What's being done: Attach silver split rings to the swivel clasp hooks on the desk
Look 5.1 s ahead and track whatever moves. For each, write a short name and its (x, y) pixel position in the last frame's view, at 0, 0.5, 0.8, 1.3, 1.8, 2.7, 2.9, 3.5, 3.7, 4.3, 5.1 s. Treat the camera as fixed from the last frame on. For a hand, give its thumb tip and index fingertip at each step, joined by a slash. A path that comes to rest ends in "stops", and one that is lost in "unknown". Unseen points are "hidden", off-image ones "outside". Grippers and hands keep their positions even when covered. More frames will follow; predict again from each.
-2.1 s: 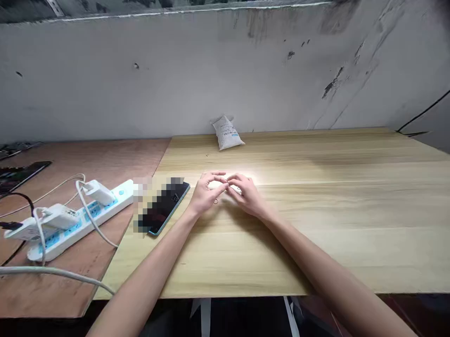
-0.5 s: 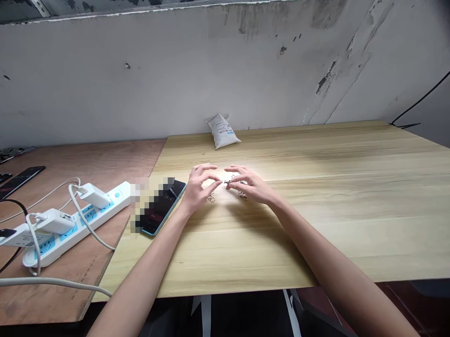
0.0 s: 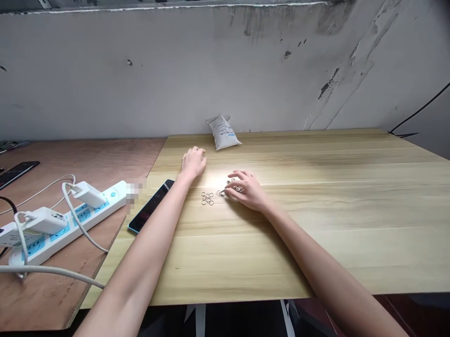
silver swivel clasp: hidden hidden hidden (234, 179) (233, 180) (229, 183) (227, 183) (227, 182) (229, 180) (227, 181) (224, 183)
silver split ring: hidden hidden hidden (212, 182) (214, 183) (216, 182) (218, 182) (223, 184) stops
left hand: (205, 159)/(206, 155) (202, 157)/(205, 162) (207, 171)/(212, 175) (213, 182)/(218, 181) (215, 182)/(217, 186) (215, 182)/(217, 182) (217, 182)/(218, 181) (222, 186)/(222, 185) (221, 182)/(221, 181) (228, 181)/(229, 180) (226, 182)/(225, 177)
right hand: (227, 190)/(226, 191) (236, 179)/(234, 182) (232, 180)/(234, 189) (235, 179)/(233, 182) (234, 180)/(233, 180) (232, 183)/(232, 184) (229, 182)/(227, 183) (230, 179)/(229, 180) (230, 180)/(226, 181) (224, 182)/(219, 182) (224, 184)/(221, 186)

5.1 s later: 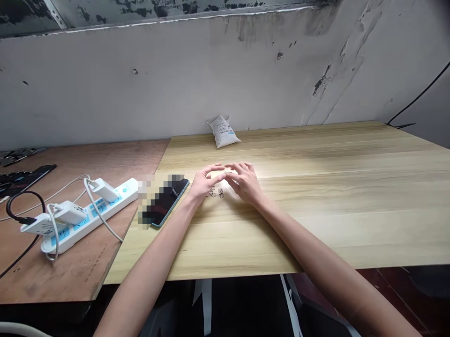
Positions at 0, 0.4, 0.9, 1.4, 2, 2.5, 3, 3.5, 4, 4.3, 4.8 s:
silver swivel clasp: (221, 193) (221, 193) (221, 193) (222, 193) (224, 175) (226, 161) stops
silver swivel clasp: (225, 175) (224, 177) (222, 180) (223, 189) (226, 172) (228, 161) stops
silver split ring: (224, 176) (221, 177) (219, 179) (222, 190) (224, 173) (226, 162) hidden hidden hidden hidden hidden
left hand: (226, 175)/(226, 171) (225, 180)/(222, 178) (219, 178)/(219, 181) (210, 180)/(212, 179) (209, 181)/(211, 182) (216, 187)/(217, 186) (223, 183)/(224, 186) (221, 183)/(222, 185) (223, 183)/(225, 184) (226, 182)/(226, 182) (226, 180)/(224, 180)
right hand: (225, 177)/(222, 179) (225, 181)/(222, 182) (225, 180)/(225, 183) (225, 194)/(222, 188) (219, 173)/(221, 163) (238, 181)/(235, 182) (234, 182)/(237, 186) (227, 184)/(227, 185) (227, 181)/(228, 183) (227, 182)/(225, 182) (223, 185)/(221, 186)

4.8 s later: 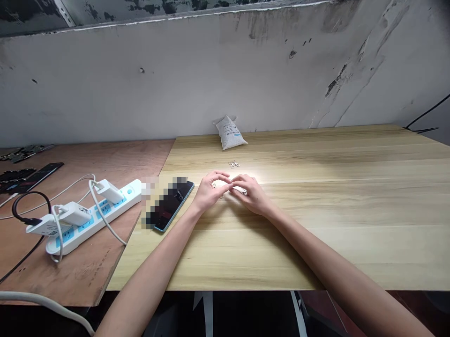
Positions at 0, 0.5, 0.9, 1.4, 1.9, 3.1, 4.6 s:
silver swivel clasp: (233, 186) (233, 187) (234, 188) (233, 172) (233, 172) (233, 172) hidden
silver split ring: (231, 186) (232, 186) (232, 186) (230, 171) (230, 171) (230, 171) hidden
left hand: (234, 185)/(231, 184) (232, 184)/(230, 183) (227, 185)/(229, 188) (215, 186)/(215, 187) (218, 181)/(220, 183) (223, 185)/(220, 189) (231, 185)/(230, 187)
right hand: (230, 189)/(227, 190) (232, 186)/(228, 187) (235, 185)/(232, 193) (247, 174)/(244, 175) (252, 182)/(251, 190) (241, 186)/(238, 189) (227, 188)/(225, 189)

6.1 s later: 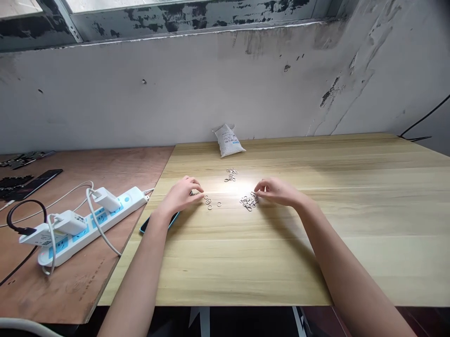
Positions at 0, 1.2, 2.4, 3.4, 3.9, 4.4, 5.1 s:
silver swivel clasp: hidden (248, 199) (231, 187) (229, 192) (226, 191) (228, 192) (232, 194)
silver split ring: hidden (206, 195) (227, 195) (225, 193) (224, 191) (227, 192) (230, 193)
left hand: (205, 195)/(204, 196) (205, 191)/(205, 195) (228, 196)/(228, 196) (225, 195)/(224, 196) (227, 192)/(225, 192) (229, 191)/(228, 190) (227, 194)/(231, 195)
right hand: (257, 193)/(257, 196) (252, 201)/(255, 203) (232, 186)/(231, 187) (231, 191)/(233, 195) (226, 199)/(224, 194) (228, 194)/(222, 193) (233, 193)/(231, 201)

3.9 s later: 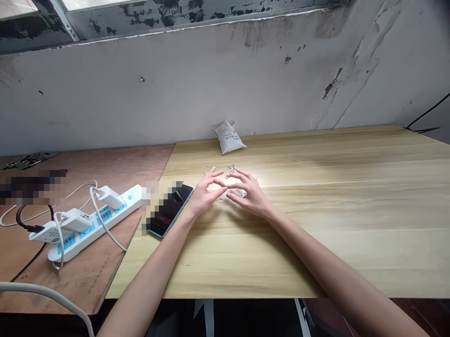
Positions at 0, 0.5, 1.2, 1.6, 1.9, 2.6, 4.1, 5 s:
silver swivel clasp: (226, 187) (229, 188) (232, 190) (238, 180) (238, 180) (238, 180) hidden hidden
silver swivel clasp: hidden hidden hidden hidden hidden (244, 198) (231, 187) (232, 187)
silver split ring: (225, 187) (227, 188) (231, 189) (239, 182) (239, 182) (239, 182) hidden hidden
silver split ring: (221, 200) (221, 200) (221, 200) (221, 200) (225, 199) (232, 200) (227, 190) (227, 191)
left hand: (227, 188)/(226, 189) (230, 188)/(228, 187) (227, 191)/(232, 191) (216, 194)/(217, 195) (222, 198)/(223, 200) (232, 200)/(231, 201) (227, 190)/(227, 192) (227, 191)/(226, 193)
right hand: (227, 195)/(225, 191) (229, 190)/(223, 190) (234, 189)/(232, 197) (246, 177)/(243, 178) (251, 194)/(250, 197) (249, 197)/(247, 200) (234, 186)/(234, 187) (234, 186)/(233, 189)

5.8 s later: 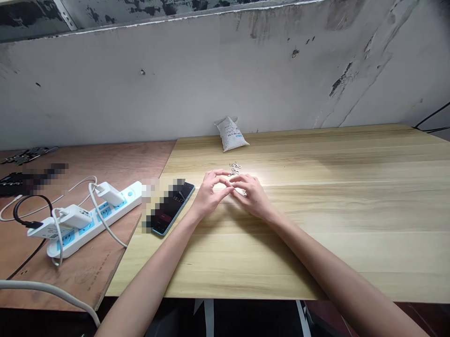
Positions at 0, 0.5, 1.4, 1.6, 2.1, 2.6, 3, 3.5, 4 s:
silver swivel clasp: (231, 187) (226, 189) hidden hidden hidden hidden (232, 199) (231, 191) (235, 186)
left hand: (232, 188)/(231, 188) (227, 181)/(225, 181) (234, 186)/(237, 185) (234, 187)/(235, 186) (235, 190)/(235, 190) (232, 187)/(230, 191) (231, 196)/(230, 201) (224, 189)/(225, 191) (219, 194)/(223, 187)
right hand: (230, 189)/(227, 190) (226, 190)/(230, 194) (232, 185)/(230, 193) (232, 187)/(232, 197) (232, 190)/(233, 201) (228, 192)/(227, 199) (232, 197)/(238, 209) (233, 191)/(233, 201) (238, 187)/(235, 190)

